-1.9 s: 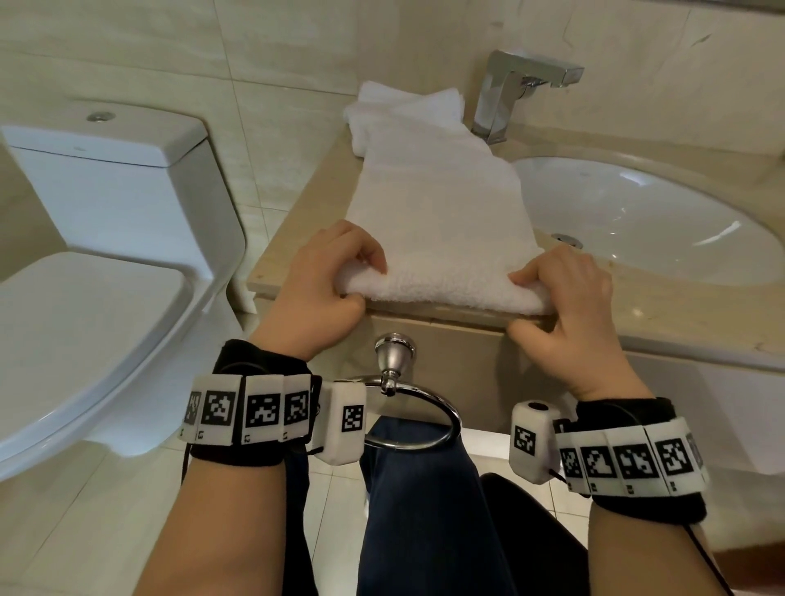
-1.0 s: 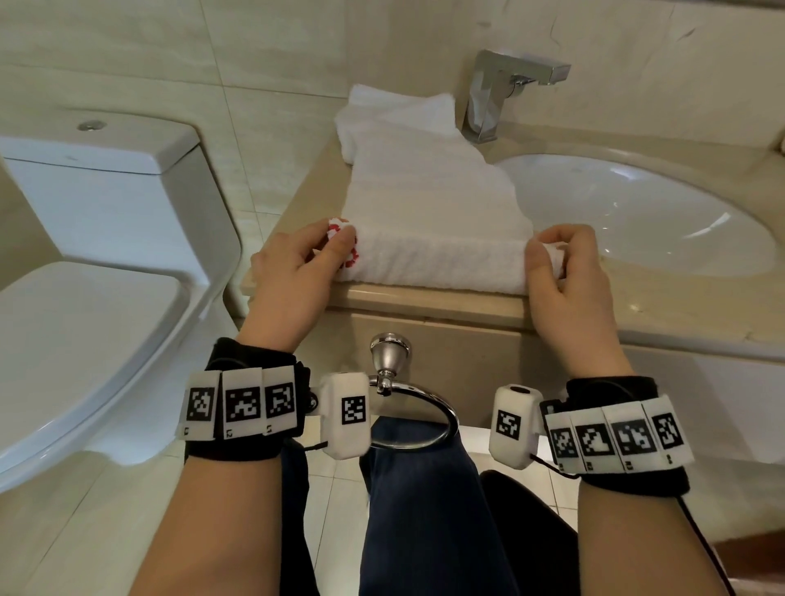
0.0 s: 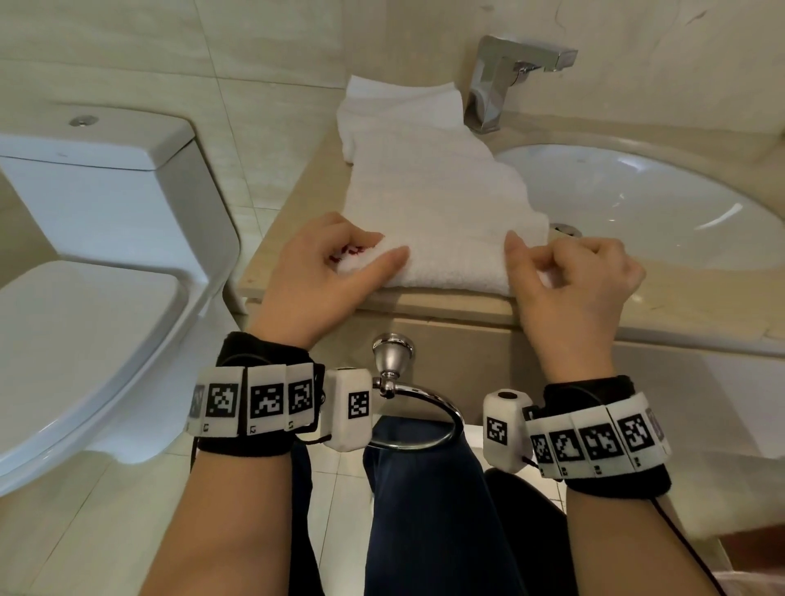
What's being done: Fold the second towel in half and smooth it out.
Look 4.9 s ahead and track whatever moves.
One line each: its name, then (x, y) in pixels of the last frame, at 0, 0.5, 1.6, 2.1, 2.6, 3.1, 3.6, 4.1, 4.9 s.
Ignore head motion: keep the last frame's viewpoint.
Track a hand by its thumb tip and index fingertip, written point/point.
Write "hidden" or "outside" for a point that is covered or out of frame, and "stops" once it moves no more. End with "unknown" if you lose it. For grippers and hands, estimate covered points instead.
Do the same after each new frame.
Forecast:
white towel (second): (432, 206) (418, 207) (416, 214) (412, 212) (416, 211) (416, 197) (418, 207) (421, 207) (418, 197)
left hand: (404, 253)/(389, 248) (351, 254)/(361, 251) (339, 226)/(341, 233) (365, 207)/(355, 224) (354, 281)/(359, 243) (335, 219)/(346, 219) (346, 206)/(328, 253) (345, 212)/(329, 207) (391, 266)/(424, 207)
right hand: (509, 239)/(520, 269) (492, 275)/(490, 242) (507, 225)/(523, 238) (493, 208)/(505, 234) (494, 286)/(498, 253) (496, 234)/(518, 214) (509, 212)/(524, 220) (505, 220)/(517, 243) (438, 280)/(444, 217)

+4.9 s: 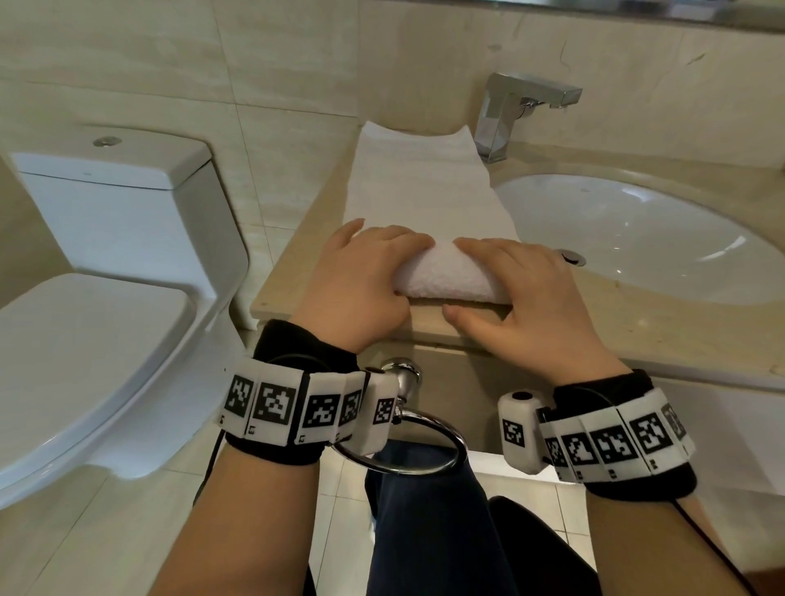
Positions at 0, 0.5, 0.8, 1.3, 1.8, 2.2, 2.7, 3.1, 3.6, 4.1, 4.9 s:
white towel (second): (429, 227) (430, 229) (441, 238) (440, 234) (438, 229) (440, 226) (437, 235) (445, 240) (444, 239) (455, 233) (453, 245)
left hand: (402, 293)/(434, 236) (403, 265)/(426, 257) (393, 257)/(408, 252) (401, 245)/(404, 252) (396, 233)/(402, 237) (401, 276)/(403, 223) (405, 267)/(393, 218) (375, 191)/(376, 204) (365, 190)/(364, 233) (455, 243)/(417, 216) (413, 261)/(421, 231)
right hand: (447, 308)/(453, 246) (451, 274)/(472, 259) (448, 264)/(462, 273) (464, 242)/(501, 269) (467, 226)/(501, 240) (494, 283)/(480, 229) (514, 265)/(492, 239) (524, 245)/(516, 239) (527, 230)/(507, 216) (487, 233)/(505, 236) (516, 290)/(506, 233)

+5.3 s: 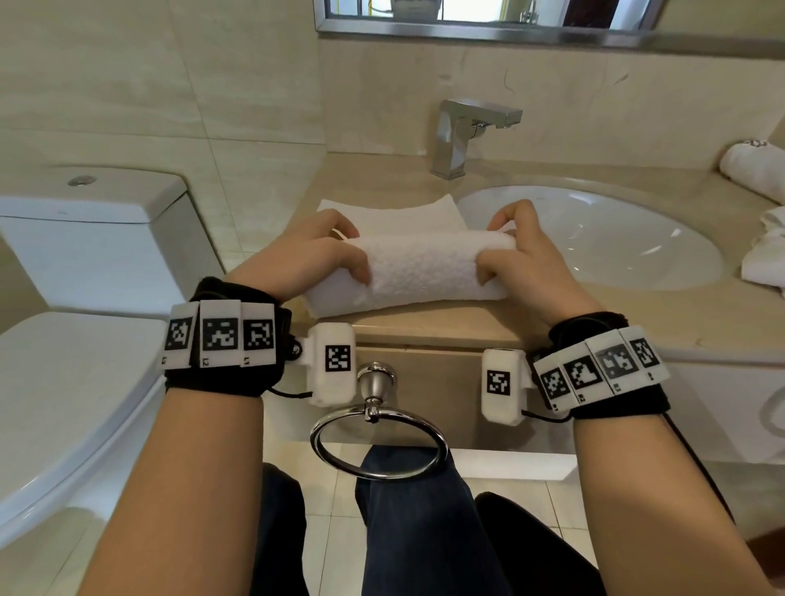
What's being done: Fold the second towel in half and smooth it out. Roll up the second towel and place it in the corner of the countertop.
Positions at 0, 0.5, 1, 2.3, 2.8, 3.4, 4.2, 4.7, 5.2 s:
white towel (second): (415, 261) (411, 258) (415, 270) (427, 270) (432, 262) (428, 257) (434, 264) (478, 209) (569, 149)
left hand: (372, 272)/(371, 244) (353, 211)/(343, 226) (353, 224)/(338, 216) (371, 278)/(390, 253) (372, 233)/(384, 219) (422, 222)/(395, 208) (416, 189)/(420, 180) (474, 201)/(472, 243) (586, 135)/(609, 148)
right hand: (477, 268)/(487, 230) (482, 221)/(480, 236) (487, 233)/(493, 245) (463, 288)/(471, 228) (472, 249)/(477, 227) (484, 224)/(471, 223) (487, 313)/(474, 246) (525, 251)/(536, 203) (623, 211)/(640, 154)

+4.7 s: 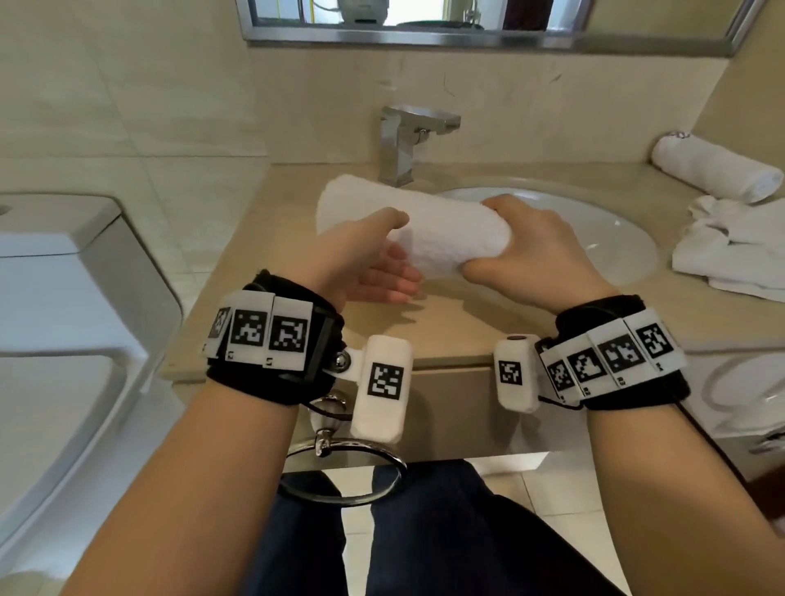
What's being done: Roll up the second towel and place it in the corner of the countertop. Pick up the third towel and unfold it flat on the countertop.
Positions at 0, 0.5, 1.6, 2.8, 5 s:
white towel (second): (413, 226) (483, 164) (662, 131) (654, 170) (681, 161)
left hand: (407, 219)/(410, 261) (511, 146)/(534, 158) (730, 100)/(715, 144) (670, 116)/(616, 153) (708, 151)/(681, 156)
right hand: (463, 266)/(471, 216) (554, 219)/(565, 162) (756, 119)/(722, 155) (703, 154)/(694, 173) (745, 163)/(744, 168)

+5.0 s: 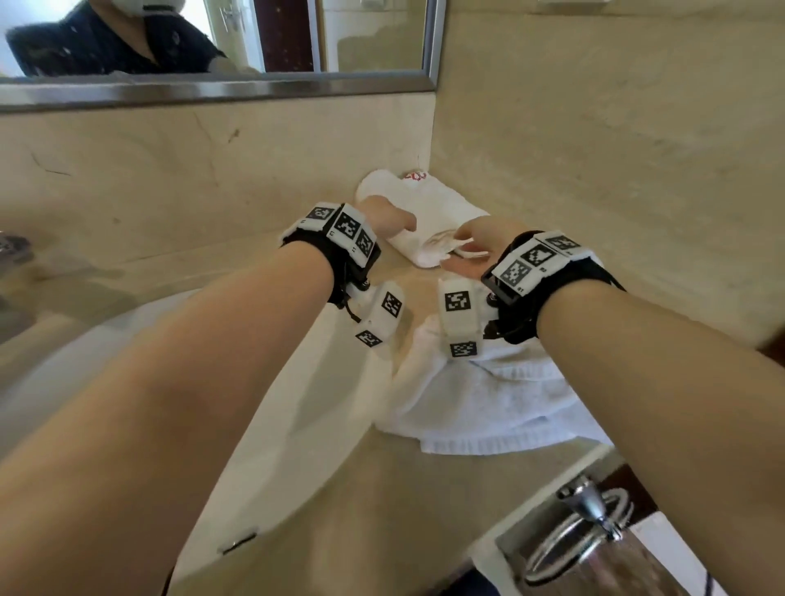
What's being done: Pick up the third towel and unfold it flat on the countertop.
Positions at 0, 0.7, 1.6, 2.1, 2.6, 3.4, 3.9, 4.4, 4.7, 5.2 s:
white towel (second): (408, 221) (388, 205) stops
white towel with red logo (third): (491, 396) (435, 406) outside hidden hidden hidden hidden outside hidden hidden
left hand: (414, 224)/(397, 224) (425, 379)/(424, 337) outside unknown
right hand: (449, 238)/(459, 233) (445, 368)/(453, 359) outside unknown

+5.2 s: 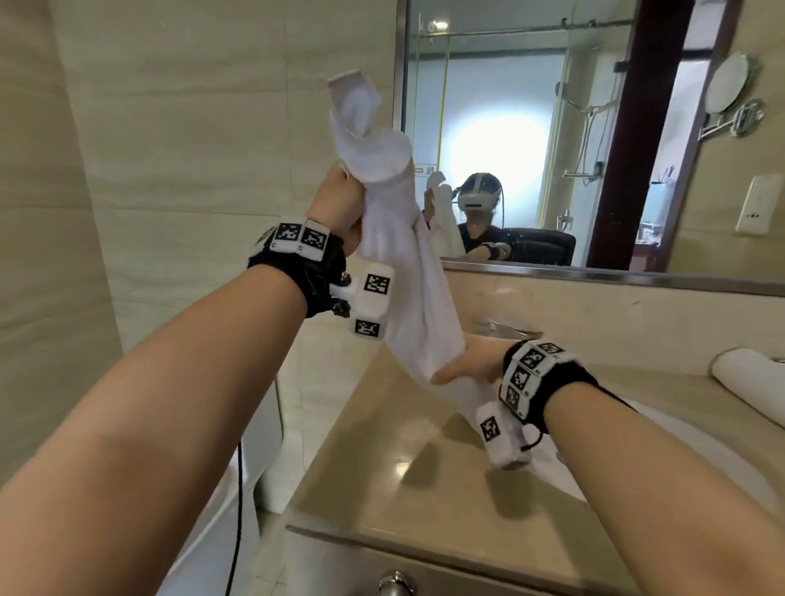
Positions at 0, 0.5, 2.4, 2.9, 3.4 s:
white towel with red logo (third): (411, 283) (426, 377) (395, 420) (412, 425) (414, 441)
left hand: (371, 181)/(386, 169) (391, 114)/(405, 129) (343, 276)/(331, 274) (394, 340)/(391, 298) (410, 372)/(409, 352)
right hand: (432, 384)/(434, 346) (446, 266)/(425, 285) (484, 287)/(482, 290) (448, 328)/(480, 298) (435, 359)/(453, 329)

